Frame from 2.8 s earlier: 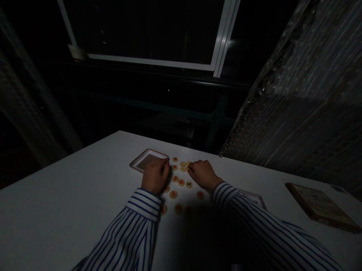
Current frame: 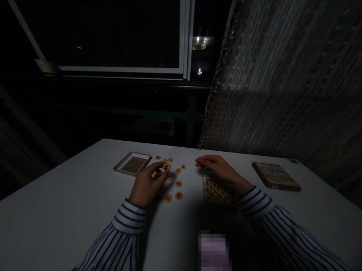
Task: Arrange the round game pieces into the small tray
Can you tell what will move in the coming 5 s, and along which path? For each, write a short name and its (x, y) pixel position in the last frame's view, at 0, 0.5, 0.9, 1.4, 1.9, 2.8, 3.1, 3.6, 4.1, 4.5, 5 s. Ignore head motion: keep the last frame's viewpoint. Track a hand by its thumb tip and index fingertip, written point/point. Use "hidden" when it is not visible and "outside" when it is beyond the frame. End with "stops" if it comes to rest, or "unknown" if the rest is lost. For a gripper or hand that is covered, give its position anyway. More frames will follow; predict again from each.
round wooden game piece with black character: (166, 166) (194, 170) (206, 171) (206, 174) stops
left hand: (169, 170)/(167, 165) (197, 174)/(194, 168) (208, 175)/(205, 168) (207, 177)/(203, 170) (207, 177)/(206, 171) (206, 175)/(207, 174) stops
right hand: (199, 160)/(195, 162) (214, 163)/(208, 164) (215, 166)/(210, 165) (210, 172)/(207, 172) stops

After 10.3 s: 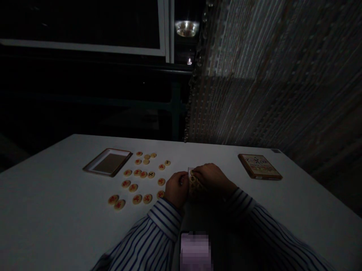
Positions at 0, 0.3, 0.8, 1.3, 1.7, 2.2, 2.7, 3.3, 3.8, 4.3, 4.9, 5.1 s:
left hand: (186, 176)/(189, 174) (187, 177)/(189, 175) (187, 177)/(189, 175) (187, 177)/(189, 175) (187, 177)/(189, 175) (187, 177)/(189, 175) (186, 177)/(189, 174) (184, 174)/(184, 171) (169, 144)/(167, 143) (170, 160)/(166, 158) (169, 163)/(167, 165) (170, 163)/(168, 164)
right hand: (194, 174)/(194, 175) (194, 175)/(196, 177) (195, 176)/(197, 177) (194, 174)/(195, 175) (194, 178)/(195, 175) (194, 175)/(195, 174) (200, 161)/(197, 159) (202, 158)/(198, 156) (206, 154)/(201, 152) (195, 150)/(191, 147) stops

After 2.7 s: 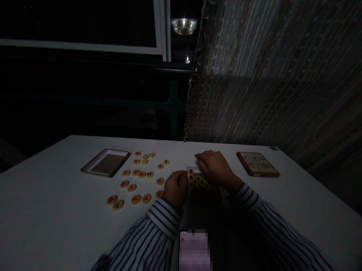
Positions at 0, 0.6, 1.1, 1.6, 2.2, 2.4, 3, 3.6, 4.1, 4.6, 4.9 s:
round wooden game piece with black character: (166, 162) (166, 162) (166, 159) (165, 157) (166, 162) (167, 162) (178, 149) (200, 155) (202, 156) (203, 159) (203, 160)
left hand: (185, 176)/(187, 173) (182, 173)/(183, 170) (167, 143)/(165, 143) (168, 160)/(165, 157) (168, 163)/(166, 164) (168, 163)/(166, 163) (181, 153)/(180, 147) (201, 161)/(200, 152) (205, 159)/(203, 154) (202, 153)/(203, 160) (202, 156)/(203, 161)
right hand: (199, 160)/(196, 158) (200, 157)/(196, 155) (204, 153)/(199, 151) (193, 149)/(190, 146) (194, 151)/(190, 148) (194, 152)/(190, 148) (196, 151)/(191, 148) (206, 154)/(202, 152) (205, 157)/(202, 156) (206, 157)/(200, 156) (205, 157)/(200, 158)

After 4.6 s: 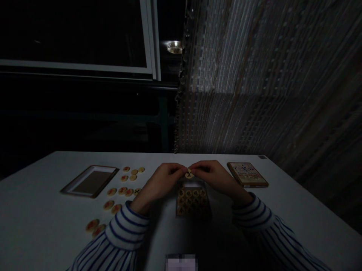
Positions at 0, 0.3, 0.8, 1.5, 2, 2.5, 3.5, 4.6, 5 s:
left hand: (188, 168)/(191, 174) (188, 170)/(190, 175) (186, 168)/(187, 172) (185, 167)/(186, 173) (186, 168)/(187, 175) (186, 171)/(188, 175) (185, 167)/(187, 172) (182, 166)/(184, 171) (177, 171)/(178, 171)

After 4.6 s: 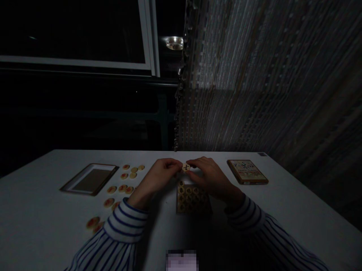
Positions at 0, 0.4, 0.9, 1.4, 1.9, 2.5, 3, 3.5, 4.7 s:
round wooden game piece with black character: (186, 167) (187, 168) (190, 175) (190, 180) (189, 181) stops
left hand: (182, 164)/(184, 168) (177, 169)/(178, 169) (177, 174)/(176, 176) (177, 177)/(174, 181) (177, 178)/(174, 181) stops
right hand: (188, 173)/(186, 165) (189, 173)/(187, 166) (190, 177)/(189, 173) (190, 183)/(191, 181) (190, 183)/(192, 182) (191, 184)/(194, 184) stops

